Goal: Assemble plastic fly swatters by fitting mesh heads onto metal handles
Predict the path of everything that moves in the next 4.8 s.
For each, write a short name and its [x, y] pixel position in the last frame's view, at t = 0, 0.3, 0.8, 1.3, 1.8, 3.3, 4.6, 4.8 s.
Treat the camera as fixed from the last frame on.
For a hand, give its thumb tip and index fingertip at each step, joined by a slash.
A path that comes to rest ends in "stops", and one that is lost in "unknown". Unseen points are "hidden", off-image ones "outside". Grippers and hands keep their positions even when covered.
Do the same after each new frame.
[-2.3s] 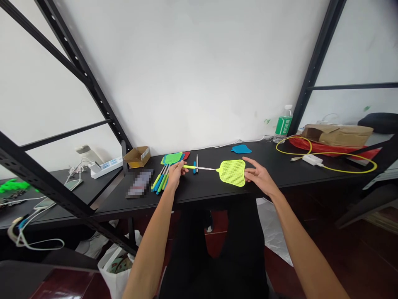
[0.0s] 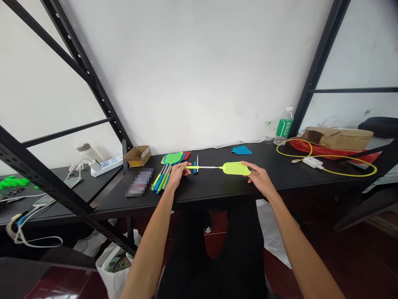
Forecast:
yellow-green fly swatter: [225, 168] [225, 168] [224, 167] [223, 166] [223, 171] [225, 169] [233, 169] [233, 169]
left hand: [188, 162]/[192, 165] [189, 162]/[192, 164] [190, 163]/[191, 163] [188, 162]/[190, 164] [187, 162]/[190, 164] [189, 162]/[192, 163] [192, 165]/[186, 178] [192, 164]/[188, 178]
right hand: [245, 171]/[241, 162] [245, 172]/[240, 163] [244, 169]/[242, 168] [246, 168]/[245, 159] [246, 169]/[243, 161] [241, 172]/[240, 170] [250, 167]/[246, 161] [248, 168]/[245, 162]

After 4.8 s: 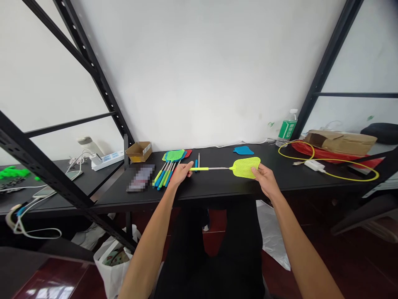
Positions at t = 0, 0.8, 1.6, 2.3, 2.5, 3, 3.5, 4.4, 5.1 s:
yellow-green fly swatter: [234, 169] [233, 168] [232, 168] [227, 174] [226, 174] [226, 175] [223, 169] [224, 174] [223, 174]
left hand: [193, 162]/[189, 175] [196, 165]/[194, 167] [197, 167]/[197, 169] [202, 176]/[202, 179] [203, 177]/[204, 178] [202, 177]/[203, 179] [201, 174]/[198, 182] stops
right hand: [251, 168]/[247, 162] [250, 169]/[246, 164] [246, 169]/[244, 164] [245, 176]/[238, 173] [246, 177]/[237, 173] [241, 175]/[237, 171] [254, 168]/[251, 158] [249, 170]/[242, 168] [245, 171]/[242, 172]

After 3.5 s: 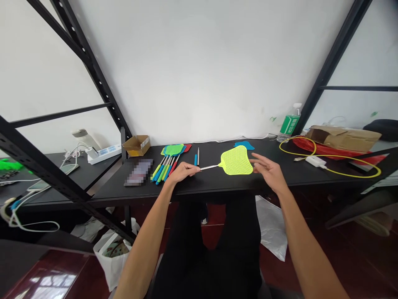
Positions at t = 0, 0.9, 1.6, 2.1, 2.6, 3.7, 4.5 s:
yellow-green fly swatter: [223, 164] [224, 169] [224, 169] [222, 164] [222, 166] [181, 147] [171, 151]
left hand: [200, 169]/[197, 177] [200, 172]/[197, 179] [200, 172]/[197, 178] [199, 169]/[195, 177] [200, 169]/[199, 175] [169, 161]/[171, 155] [168, 167]/[165, 160]
right hand: [254, 163]/[251, 153] [250, 166]/[243, 163] [245, 166]/[242, 167] [246, 163]/[239, 155] [248, 167]/[235, 161] [249, 161]/[243, 160] [246, 162]/[241, 161]

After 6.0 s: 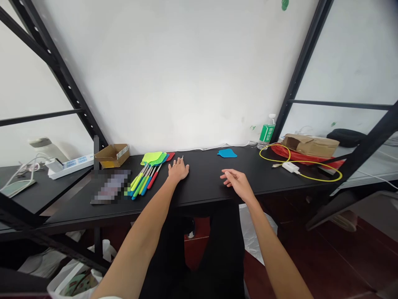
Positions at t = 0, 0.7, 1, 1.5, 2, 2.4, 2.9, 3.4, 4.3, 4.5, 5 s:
blue plastic handle grip: hidden hidden hidden [188, 185] [190, 186] [190, 186] hidden hidden hidden [185, 178] [186, 179]
silver metal rod: [183, 159] [186, 166] [193, 171] [201, 181] [203, 181] [205, 182] [206, 182] [206, 183] [210, 174] [213, 173] [214, 173]
left hand: [187, 165]/[184, 159] [183, 172]/[187, 169] [188, 177]/[192, 173] [194, 186]/[199, 184] [196, 184]/[197, 185] [198, 186]/[200, 186] [198, 187]/[201, 188] [199, 187]/[200, 188] [197, 181]/[195, 176] [189, 179]/[188, 175] [184, 181]/[190, 178]
right hand: [226, 172]/[221, 171] [225, 172]/[221, 173] [223, 173]/[220, 173] [220, 180]/[218, 176] [221, 182]/[217, 178] [221, 183]/[215, 179] [221, 185]/[215, 180] [218, 184]/[216, 180] [224, 171]/[228, 177] [226, 169]/[230, 176] [227, 168]/[229, 178]

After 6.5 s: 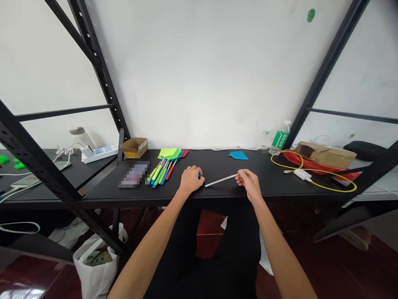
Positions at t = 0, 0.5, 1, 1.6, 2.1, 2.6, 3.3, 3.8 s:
silver metal rod: [223, 179] [226, 170] [224, 173] [224, 174] [223, 176] [220, 176] stops
right hand: [238, 169]/[238, 174] [239, 170]/[239, 171] [240, 170]/[239, 171] [241, 170]/[239, 171] [240, 170]/[237, 171] [234, 175]/[230, 174] [233, 177]/[229, 176] [234, 177]/[233, 174]

